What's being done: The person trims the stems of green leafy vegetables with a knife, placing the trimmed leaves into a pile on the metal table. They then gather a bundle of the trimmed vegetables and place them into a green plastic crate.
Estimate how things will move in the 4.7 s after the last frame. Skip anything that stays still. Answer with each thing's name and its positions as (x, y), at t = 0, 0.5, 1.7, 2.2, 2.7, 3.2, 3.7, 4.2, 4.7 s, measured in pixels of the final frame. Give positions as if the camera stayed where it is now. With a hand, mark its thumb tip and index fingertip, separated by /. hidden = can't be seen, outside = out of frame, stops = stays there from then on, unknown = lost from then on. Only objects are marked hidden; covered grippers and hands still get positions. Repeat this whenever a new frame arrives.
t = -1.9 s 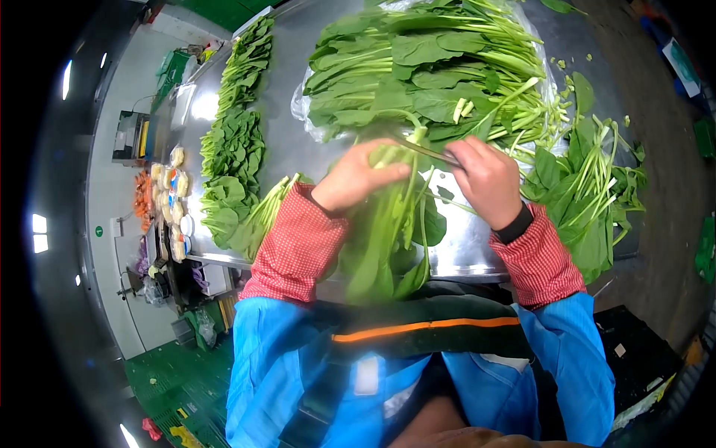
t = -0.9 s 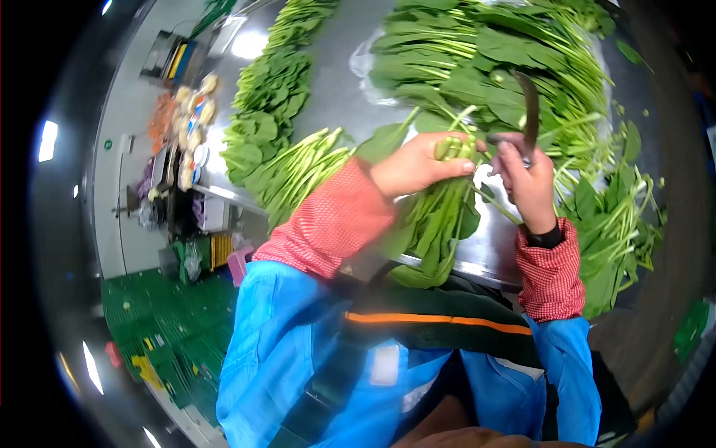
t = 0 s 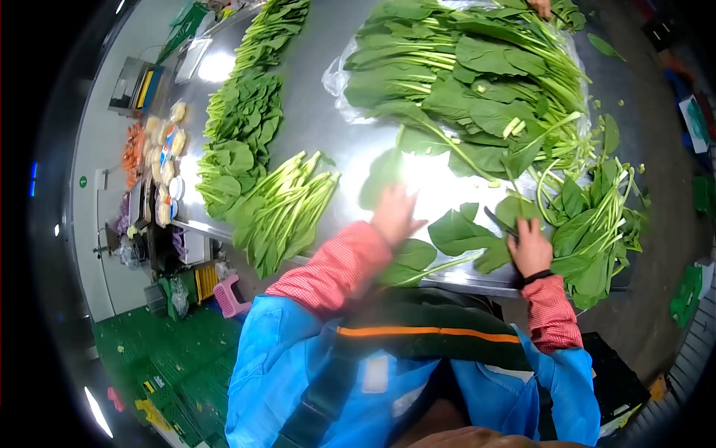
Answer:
curved knife: (498, 221) (562, 190) (581, 183) (576, 231) (585, 218) (550, 199) (577, 198) (591, 217) (549, 195)
bunch of leafy greens: hidden hidden (520, 238) (543, 256) (537, 261) (497, 242) (504, 241) (523, 253) (481, 249)
loose green leaves: (475, 233) (522, 226) (538, 261) stops
left hand: (419, 221)/(419, 189) (461, 134)/(484, 89) (530, 213)/(535, 202) (574, 235)/(576, 226) (571, 237)/(571, 223) (533, 202)/(526, 198) (547, 227)/(558, 210) (553, 226)/(552, 214) (514, 209)/(508, 199)
right hand: (512, 237)/(521, 224) (554, 203)/(563, 193) (560, 203)/(564, 203) (581, 243)/(584, 239) (576, 237)/(581, 229) (551, 209)/(553, 199) (570, 228)/(574, 218) (579, 236)/(576, 235) (549, 202)/(554, 196)

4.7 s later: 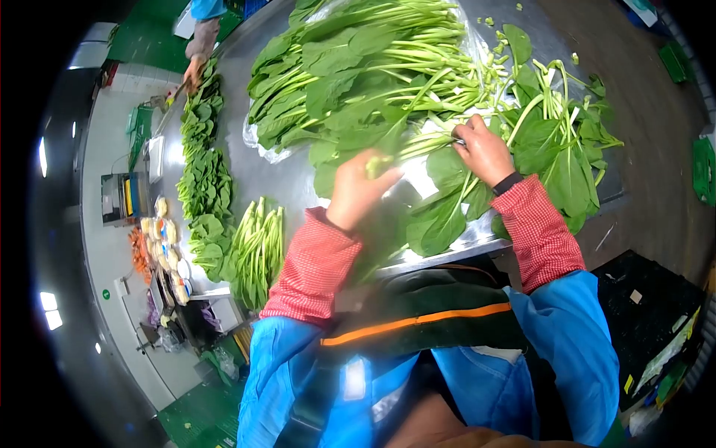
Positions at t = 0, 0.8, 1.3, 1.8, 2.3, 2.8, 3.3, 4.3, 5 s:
curved knife: (453, 138) (462, 140) (488, 108) (440, 108) (489, 92) (458, 147) (477, 94) (370, 147) (449, 72)
bunch of leafy greens: (378, 224) (417, 205) (422, 212) (328, 212) (403, 206) (424, 218) (363, 220) (220, 259) (250, 246)
left hand: (397, 172)/(387, 166) (443, 155)/(441, 139) (441, 162)/(442, 145) (331, 168)/(324, 149) (437, 193)/(447, 138) (435, 183)/(443, 151) (404, 159)/(401, 137) (246, 231)/(227, 212) (345, 169)/(340, 151)
right hand: (457, 145)/(459, 136) (483, 151)/(487, 146) (474, 138)/(476, 128) (449, 128)/(453, 115) (475, 143)/(477, 131) (485, 158)/(489, 152) (453, 140)/(461, 144) (373, 176)/(378, 182) (441, 81)/(450, 67)

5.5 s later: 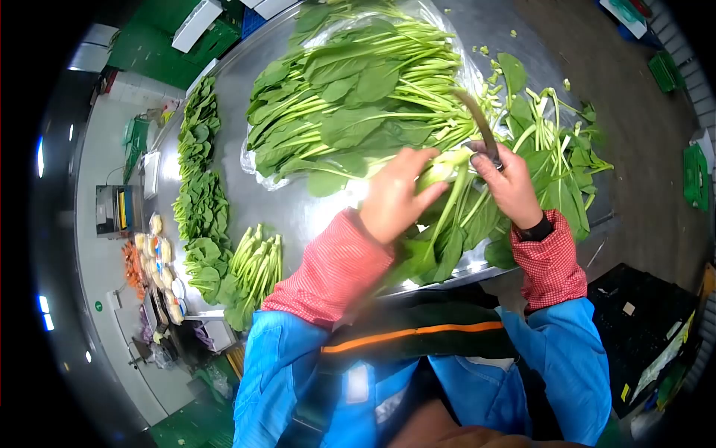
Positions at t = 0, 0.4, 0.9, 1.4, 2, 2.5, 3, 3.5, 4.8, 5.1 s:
curved knife: (481, 123) (457, 167) (451, 142) (458, 146) (455, 126) (494, 161) (487, 146) (461, 140) (451, 136) (437, 179)
bunch of leafy greens: (425, 213) (415, 239) (401, 239) (351, 255) (364, 226) (429, 225) (427, 233) (373, 248) (397, 223) (419, 232)
left hand: (437, 185)/(433, 153) (436, 185)/(440, 176) (434, 188)/(435, 156) (370, 213)/(378, 201) (406, 185)/(408, 158) (451, 186)/(450, 164) (445, 191)/(433, 161) (405, 220)/(410, 197) (435, 202)/(426, 169) (429, 209)/(424, 186)
right hand: (472, 162)/(471, 151) (480, 180)/(484, 177) (437, 187)/(442, 180) (464, 167)/(467, 156) (462, 159)/(466, 141) (488, 173)/(491, 159) (474, 186)/(474, 170) (470, 174)/(473, 164) (448, 184)/(450, 171) (470, 190)/(475, 185)

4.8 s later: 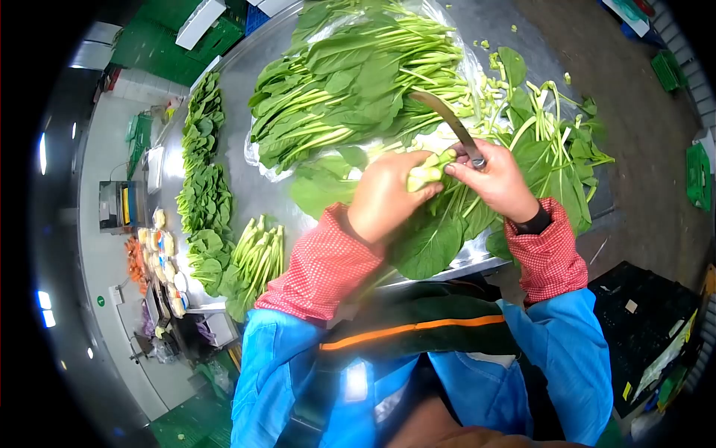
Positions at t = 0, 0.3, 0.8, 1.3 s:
curved knife: (450, 121) (436, 163) (450, 139) (407, 133)
bunch of leafy greens: (397, 207) (419, 217) (422, 225) (403, 226)
left hand: (434, 187)/(425, 154) (429, 193)/(424, 171) (432, 196)/(419, 176) (412, 188)/(404, 153)
right hand: (447, 168)/(449, 156) (469, 175)/(474, 169) (446, 184)/(446, 167) (414, 171)/(417, 163)

